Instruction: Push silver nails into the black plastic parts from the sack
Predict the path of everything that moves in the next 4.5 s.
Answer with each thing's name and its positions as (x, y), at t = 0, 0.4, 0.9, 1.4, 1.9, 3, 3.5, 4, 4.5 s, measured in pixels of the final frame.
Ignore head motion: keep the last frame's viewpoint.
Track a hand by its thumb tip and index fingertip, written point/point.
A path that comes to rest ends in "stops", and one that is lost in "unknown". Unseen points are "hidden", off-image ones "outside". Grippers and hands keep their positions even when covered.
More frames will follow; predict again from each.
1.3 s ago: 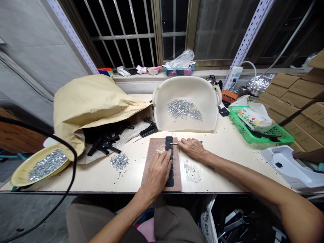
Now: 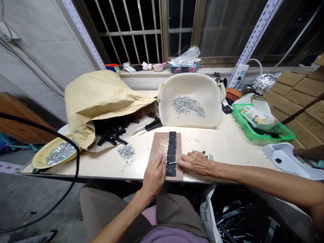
black plastic part with metal pin: (190, 157) (193, 158) (189, 175) (186, 178) (192, 154) (190, 150) (192, 146) (204, 143) hidden
left hand: (164, 167)/(167, 158) (164, 163)/(167, 156) (164, 165)/(168, 162) (159, 170)/(161, 170) (159, 164)/(159, 155) (158, 164)/(160, 152) unknown
right hand: (183, 158)/(183, 160) (183, 157)/(183, 158) (177, 170)/(179, 172) (171, 174)/(173, 177) (180, 152)/(184, 153) (179, 148)/(182, 149) (178, 145)/(182, 144) (189, 142)/(194, 143) (181, 152)/(185, 155)

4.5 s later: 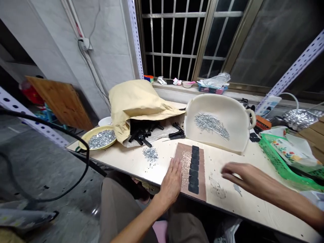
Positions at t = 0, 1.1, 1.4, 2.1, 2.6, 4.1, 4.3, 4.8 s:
black plastic part with metal pin: (177, 137) (176, 137) (182, 142) (193, 158) (199, 163) (215, 165) (219, 156) (218, 179)
left hand: (181, 175)/(183, 164) (157, 151)/(157, 154) (159, 145)/(159, 147) (171, 150)/(171, 150) (176, 154)/(175, 152) (193, 156)/(189, 151) (191, 156)/(185, 147) (186, 157)/(181, 148)
right hand: (213, 167)/(215, 171) (171, 137)/(168, 136) (173, 141)/(169, 137) (183, 155)/(179, 152) (186, 158)/(186, 158) (204, 159)/(202, 158) (208, 153)/(208, 153) (207, 172)/(202, 173)

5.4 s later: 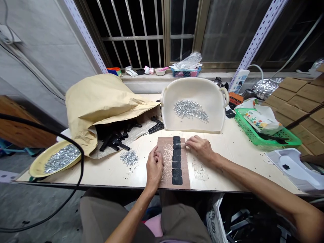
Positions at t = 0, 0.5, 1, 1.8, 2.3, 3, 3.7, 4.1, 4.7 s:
black plastic part with metal pin: (198, 145) (195, 156) hidden hidden hidden hidden hidden hidden hidden
black plastic part with metal pin: (156, 129) (156, 129) (156, 129) (157, 134) (162, 152) (171, 156) (176, 158) (176, 160) (176, 161)
left hand: (162, 154)/(158, 146) (162, 155)/(158, 146) (161, 157)/(161, 149) (137, 162)/(138, 164) (133, 154)/(135, 155) (140, 158)/(142, 154) (145, 161)/(146, 158) (147, 161)/(147, 159) (149, 160)/(149, 159)
right hand: (187, 148)/(186, 148) (187, 154)/(186, 156) unknown

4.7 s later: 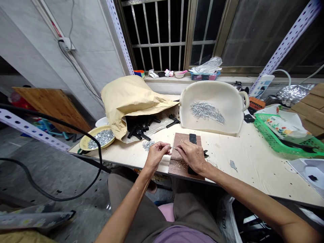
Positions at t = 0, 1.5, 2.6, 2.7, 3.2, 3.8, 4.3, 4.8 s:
black plastic part with metal pin: (192, 152) (213, 137) (211, 146) (213, 141) hidden hidden hidden hidden
black plastic part with metal pin: (172, 124) (172, 124) (172, 124) (172, 124) (172, 124) (172, 124) (171, 125) (183, 142)
left hand: (171, 146)/(170, 146) (182, 152)/(179, 144) (181, 153)/(181, 144) (181, 153)/(181, 144) (181, 154)/(180, 145) (166, 154)/(169, 149) (156, 146)/(156, 149) (160, 139)/(161, 142)
right hand: (178, 148)/(179, 150) (202, 136)/(202, 137) (199, 146)/(198, 148) (201, 143)/(200, 144) (234, 163)/(232, 165) (170, 129)/(168, 127) (165, 126)/(164, 127) (172, 141)/(167, 139)

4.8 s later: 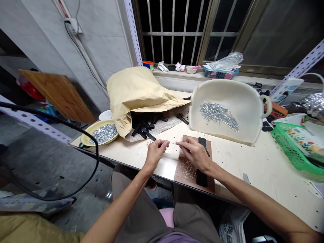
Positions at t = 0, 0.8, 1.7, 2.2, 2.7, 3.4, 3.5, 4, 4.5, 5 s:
black plastic part with metal pin: (193, 148) (206, 161) (211, 164) (210, 166) (212, 164) (208, 169) (208, 169) (218, 164) (228, 152) (231, 160)
left hand: (168, 142)/(169, 145) (181, 152)/(180, 148) (184, 156)/(183, 155) (188, 157)/(185, 157) (187, 157)/(184, 158) (189, 158)/(185, 159) (189, 157)/(185, 158) (188, 151)/(189, 152) (197, 153)/(197, 148) (209, 153)/(207, 152)
right hand: (182, 146)/(176, 143) (191, 157)/(186, 152) (193, 160)/(191, 159) (194, 161)/(192, 161) (195, 162)/(194, 162) (193, 162)/(192, 161) (193, 163)/(193, 159) (207, 159)/(203, 156) (217, 148)/(214, 148) (219, 155)/(215, 154)

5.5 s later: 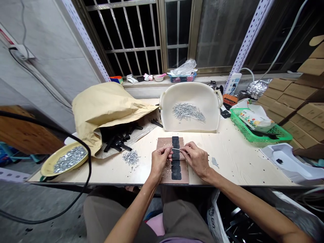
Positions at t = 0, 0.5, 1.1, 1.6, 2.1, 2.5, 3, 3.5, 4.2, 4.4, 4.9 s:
black plastic part with metal pin: (194, 154) (194, 155) (194, 155) (193, 156) (192, 156) (193, 156) (193, 158) (196, 150) (189, 165) (188, 171) (190, 172)
left hand: (172, 147)/(174, 147) (172, 148)/(174, 149) (173, 149)/(173, 152) (171, 147)/(173, 152) (170, 148)/(171, 150) (172, 150)/(172, 152) (170, 148)/(173, 151) (167, 151)/(168, 151) (172, 151)/(173, 146) (168, 154)/(172, 146) (169, 156)/(170, 156)
right hand: (182, 151)/(181, 150) (182, 152)/(181, 152) (182, 153)/(181, 152) (181, 151)/(180, 152) (181, 152)/(178, 151) (181, 153)/(179, 152) (181, 153)/(181, 156) (185, 148)/(185, 149) (178, 152)/(178, 157) (176, 156)/(177, 159) (176, 158)/(177, 164)

